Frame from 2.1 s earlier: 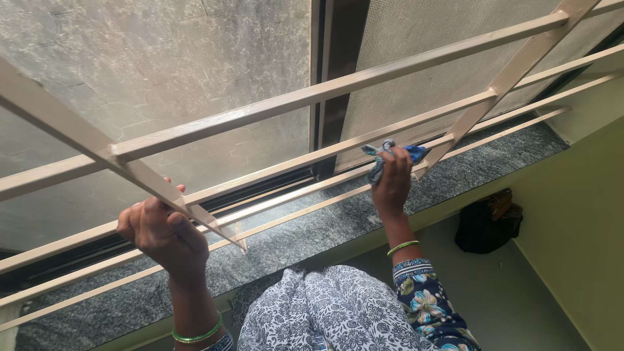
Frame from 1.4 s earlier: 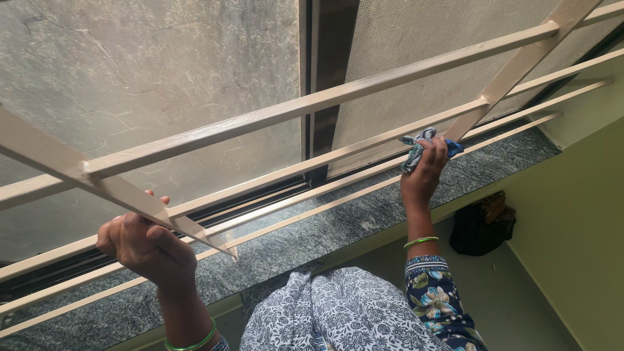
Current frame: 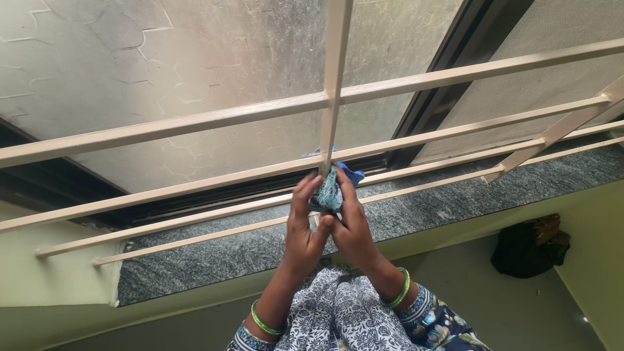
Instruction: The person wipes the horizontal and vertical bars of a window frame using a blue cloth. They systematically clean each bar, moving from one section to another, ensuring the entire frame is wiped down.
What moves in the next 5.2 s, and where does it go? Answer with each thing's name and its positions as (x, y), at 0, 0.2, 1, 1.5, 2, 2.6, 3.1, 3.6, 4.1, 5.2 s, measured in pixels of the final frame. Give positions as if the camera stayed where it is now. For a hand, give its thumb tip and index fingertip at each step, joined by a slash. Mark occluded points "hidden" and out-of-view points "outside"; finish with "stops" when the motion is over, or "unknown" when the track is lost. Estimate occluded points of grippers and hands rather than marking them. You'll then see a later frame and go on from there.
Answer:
blue patterned cloth: (332, 188) (327, 189) (316, 166) (314, 184) (321, 142) (326, 147) (310, 148) (247, 155) (175, 164) outside
left hand: (330, 216)/(319, 181) (322, 203)/(320, 189) (330, 176)/(315, 165) (316, 204)/(311, 186) (327, 160)/(324, 129) (320, 150)/(319, 137) (302, 152)/(301, 140) (240, 159)/(239, 143) (173, 167)/(165, 155) outside
right hand: (327, 210)/(334, 168) (335, 230)/(335, 174) (338, 175)/(331, 168) (344, 174)/(338, 165) (348, 171)/(343, 165) (350, 168)/(347, 166) (352, 166)/(349, 165) (353, 164)/(350, 162) (350, 163)/(351, 160) (348, 159)/(349, 157)

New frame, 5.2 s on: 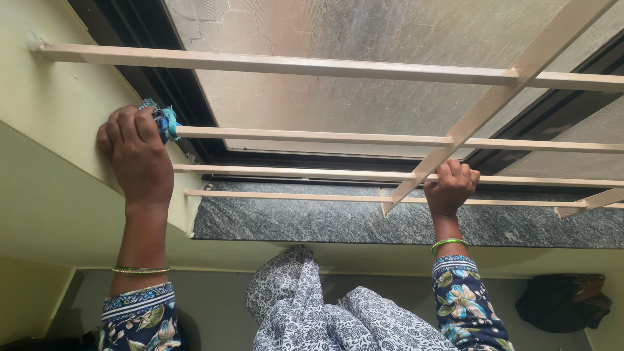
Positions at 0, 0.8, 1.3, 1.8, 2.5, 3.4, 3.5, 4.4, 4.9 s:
blue patterned cloth: (162, 122) (253, 124) (357, 133) (415, 139) (461, 92) (450, 69) (439, 69) (304, 65) (209, 57)
left hand: (153, 127)/(150, 118) (245, 129)/(245, 111) (347, 140)/(350, 121) (405, 146)/(406, 125) (446, 113)/(457, 73) (432, 54)/(433, 45) (423, 55)/(421, 47) (290, 53)/(281, 42) (185, 38)/(184, 39)
right hand: (435, 168)/(437, 166) (437, 172)/(436, 166) (427, 172)/(427, 165) (417, 175)/(413, 165) (409, 167)/(404, 159) (418, 165)/(415, 158) (416, 165)/(414, 158) (415, 161)/(420, 162) (416, 160)/(422, 166)

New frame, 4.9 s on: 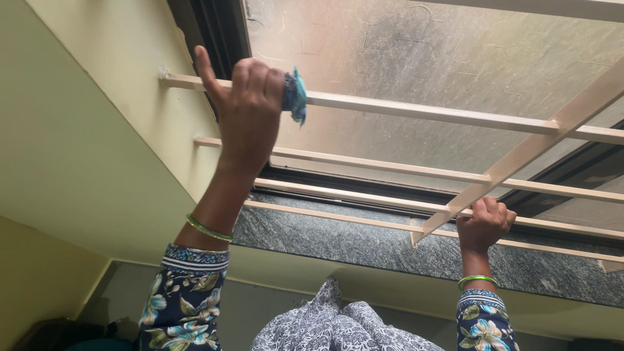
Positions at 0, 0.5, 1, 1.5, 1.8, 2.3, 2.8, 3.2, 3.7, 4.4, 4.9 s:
blue patterned cloth: (293, 96) (232, 88) (215, 81) (313, 93) (402, 108) (515, 130) (571, 117) outside (590, 106) (534, 165) (522, 155)
left hand: (276, 79)/(276, 80) (207, 85)/(208, 78) (199, 80)/(198, 70) (301, 90)/(297, 73) (391, 102)/(387, 89) (494, 123)/(500, 105) (557, 127)/(558, 74) outside/(619, 38) (592, 110)/(549, 87) (524, 206)/(514, 142) (519, 167)/(498, 142)
right hand: (466, 198)/(472, 205) (464, 197)/(473, 205) (461, 197)/(470, 203) (464, 196)/(471, 203) (465, 199)/(471, 203) (472, 207)/(470, 206) (470, 210)/(468, 205) (472, 211)/(468, 205) (463, 204)/(470, 207) stops

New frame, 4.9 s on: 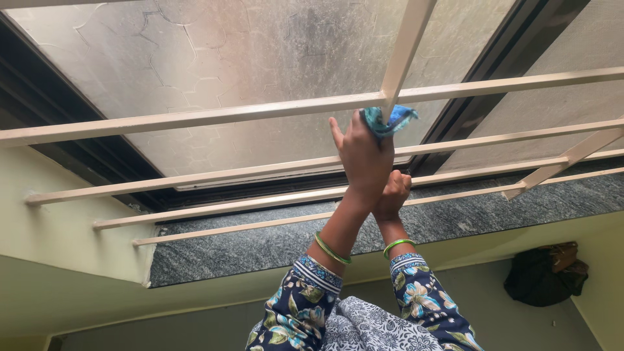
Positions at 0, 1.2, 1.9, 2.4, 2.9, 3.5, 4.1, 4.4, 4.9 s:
blue patterned cloth: (387, 120) (375, 202) (399, 194) (353, 187) (351, 187) (384, 190) (444, 183) (484, 175) (534, 167)
left hand: (388, 132)/(365, 112) (364, 213)/(365, 189) (371, 231)/(362, 202) (345, 193)/(336, 182) (344, 193)/(328, 185) (329, 190)/(319, 192) (324, 184)/(318, 191) (324, 181)/(318, 190) (320, 181)/(314, 194)
right hand: (364, 172)/(374, 178) (384, 192)/(376, 173) (390, 203)/(401, 186) (344, 195)/(346, 183) (344, 193)/(347, 180) (379, 199)/(382, 181) (438, 190)/(444, 172) (474, 179)/(484, 165) (522, 172)/(536, 158)

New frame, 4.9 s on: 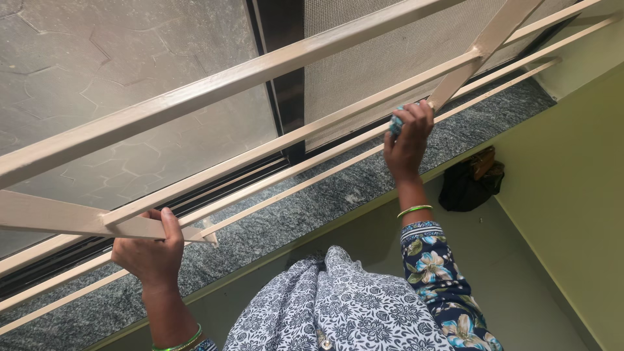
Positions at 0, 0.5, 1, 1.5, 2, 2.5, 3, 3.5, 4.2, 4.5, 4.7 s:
blue patterned cloth: (399, 121) (402, 120) (349, 147) (274, 187) (230, 211) (215, 234) (247, 227) (275, 207) (330, 174) (362, 158) (379, 148)
left hand: (165, 209)/(165, 226) (171, 208)/(170, 217) (184, 212)/(176, 221) (198, 218)/(180, 222) (205, 233)/(185, 227) (197, 234)/(179, 227) (197, 231)/(179, 229) (187, 226)/(172, 213) (186, 209)/(182, 213) stops
right hand: (391, 128)/(398, 112) (396, 126)/(401, 109) (339, 152)/(344, 138) (273, 200)/(265, 180) (230, 224)/(216, 207) (210, 253)/(204, 240) (231, 243)/(220, 229) (271, 215)/(261, 204) (328, 183)/(322, 170) (359, 166)/(354, 151) (379, 159)/(372, 141)

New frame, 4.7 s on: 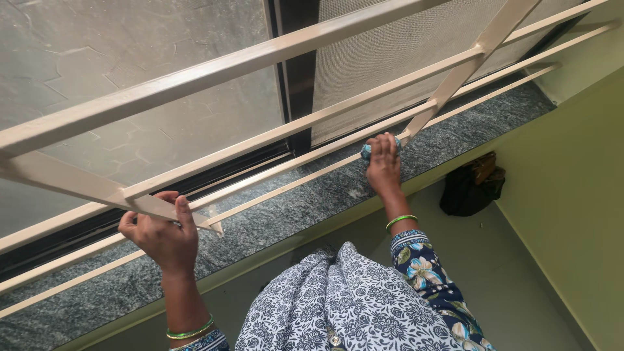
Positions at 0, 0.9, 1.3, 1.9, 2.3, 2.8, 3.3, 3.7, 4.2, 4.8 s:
blue patterned cloth: (376, 149) (374, 150) (327, 174) (257, 208) (243, 215) (221, 260) (211, 219) (230, 211) (203, 223) (152, 246)
left hand: (182, 196)/(178, 201) (185, 195)/(179, 196) (188, 204)/(179, 201) (197, 225)/(173, 197) (211, 259)/(209, 245) (220, 254)/(216, 242) (194, 224)/(195, 213) (228, 219)/(227, 200) (200, 232)/(197, 217) (142, 252)/(142, 241)
right hand: (376, 160)/(370, 142) (375, 161)/(372, 141) (325, 187)/(319, 166) (255, 220)/(241, 202) (245, 229)/(231, 211) (226, 278)/(216, 246) (261, 215)/(252, 191) (264, 214)/(257, 189) (267, 208)/(259, 188) (269, 205)/(263, 186)

